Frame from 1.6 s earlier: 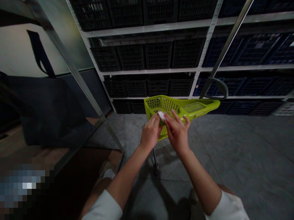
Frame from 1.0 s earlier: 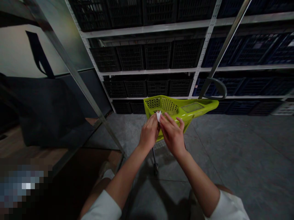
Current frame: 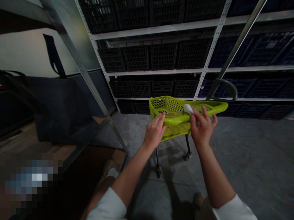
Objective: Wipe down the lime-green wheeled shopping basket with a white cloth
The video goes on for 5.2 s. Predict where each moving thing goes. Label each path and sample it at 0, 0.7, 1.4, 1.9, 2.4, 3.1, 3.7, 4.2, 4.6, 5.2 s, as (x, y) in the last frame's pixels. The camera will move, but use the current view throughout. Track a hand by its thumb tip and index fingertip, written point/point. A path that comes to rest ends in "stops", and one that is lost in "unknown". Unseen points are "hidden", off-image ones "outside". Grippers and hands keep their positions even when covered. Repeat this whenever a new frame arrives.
white cloth: (188, 109) (181, 110) (174, 114) (167, 114) (168, 114) (167, 115) (169, 115) (167, 115) stops
right hand: (189, 116)/(187, 111) (185, 117)/(182, 111) (179, 125)/(173, 115) (169, 130)/(162, 118) (169, 130)/(163, 119) (173, 127)/(167, 118) (175, 126)/(170, 118) (172, 129)/(165, 120) (172, 128)/(165, 118) (169, 130)/(162, 120)

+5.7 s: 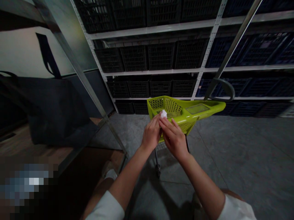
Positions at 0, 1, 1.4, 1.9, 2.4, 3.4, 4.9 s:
white cloth: (164, 114) (180, 112) (162, 114) (163, 115) (163, 115) (177, 113) (185, 112)
right hand: (167, 130)/(160, 121) (188, 121)/(181, 115) (169, 128)/(161, 117) (167, 131)/(160, 119) (167, 130)/(160, 118) (181, 123)/(176, 114) (188, 120)/(184, 112)

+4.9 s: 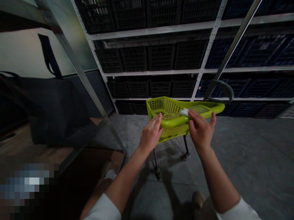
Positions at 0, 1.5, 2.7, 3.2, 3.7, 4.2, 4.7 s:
white cloth: (185, 112) (181, 113) (179, 112) (191, 110) (186, 111) stops
left hand: (161, 128)/(162, 112) (161, 128)/(162, 112) (162, 128)/(163, 113) (153, 128)/(153, 113) (163, 128)/(168, 117) (165, 129)/(172, 117) (167, 133)/(170, 117)
right hand: (188, 120)/(184, 112) (185, 120)/(180, 114) (183, 122)/(177, 115) (195, 119)/(190, 112) (189, 122)/(183, 113) (191, 122)/(187, 112) (189, 122)/(184, 112)

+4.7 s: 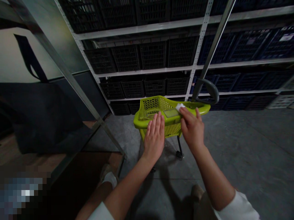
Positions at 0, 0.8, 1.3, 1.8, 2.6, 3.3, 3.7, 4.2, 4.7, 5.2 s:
white cloth: (180, 107) (186, 108) (188, 107) (189, 107) (166, 113) (188, 107) (185, 108) (185, 107) (182, 106) (175, 109)
right hand: (182, 119)/(177, 109) (188, 115)/(183, 109) (191, 115)/(186, 107) (190, 120)/(188, 108) (175, 127)/(169, 117) (189, 118)/(185, 107) (186, 117)/(181, 108) (186, 118)/(180, 108) (184, 120)/(179, 109) (179, 124)/(174, 112)

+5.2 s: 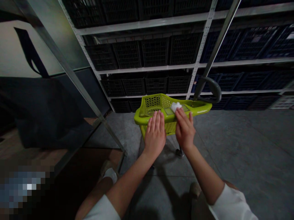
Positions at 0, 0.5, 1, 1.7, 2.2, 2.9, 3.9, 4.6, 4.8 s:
white cloth: (176, 107) (172, 108) (175, 107) (169, 108) (166, 109) (177, 106) (168, 109) (165, 109) (171, 109)
right hand: (180, 122)/(176, 110) (177, 125)/(173, 113) (179, 125)/(174, 113) (176, 121)/(170, 111) (174, 123)/(167, 113) (183, 119)/(178, 108) (172, 126)/(166, 115) (171, 125)/(165, 113) (177, 120)/(171, 110)

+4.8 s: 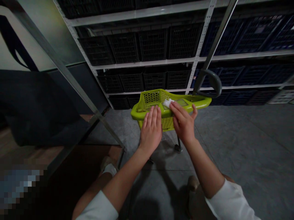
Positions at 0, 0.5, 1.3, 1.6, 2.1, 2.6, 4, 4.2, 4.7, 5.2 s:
white cloth: (168, 103) (161, 104) (186, 99) (161, 103) (166, 102) (168, 104) (191, 99) (170, 101) (173, 101) (177, 100)
right hand: (175, 115)/(169, 105) (168, 118)/(159, 107) (191, 108)/(185, 100) (168, 119)/(159, 108) (172, 118)/(166, 105) (175, 120)/(171, 108) (193, 109)/(189, 99) (175, 115)/(168, 104) (177, 114)/(170, 103) (180, 114)/(173, 103)

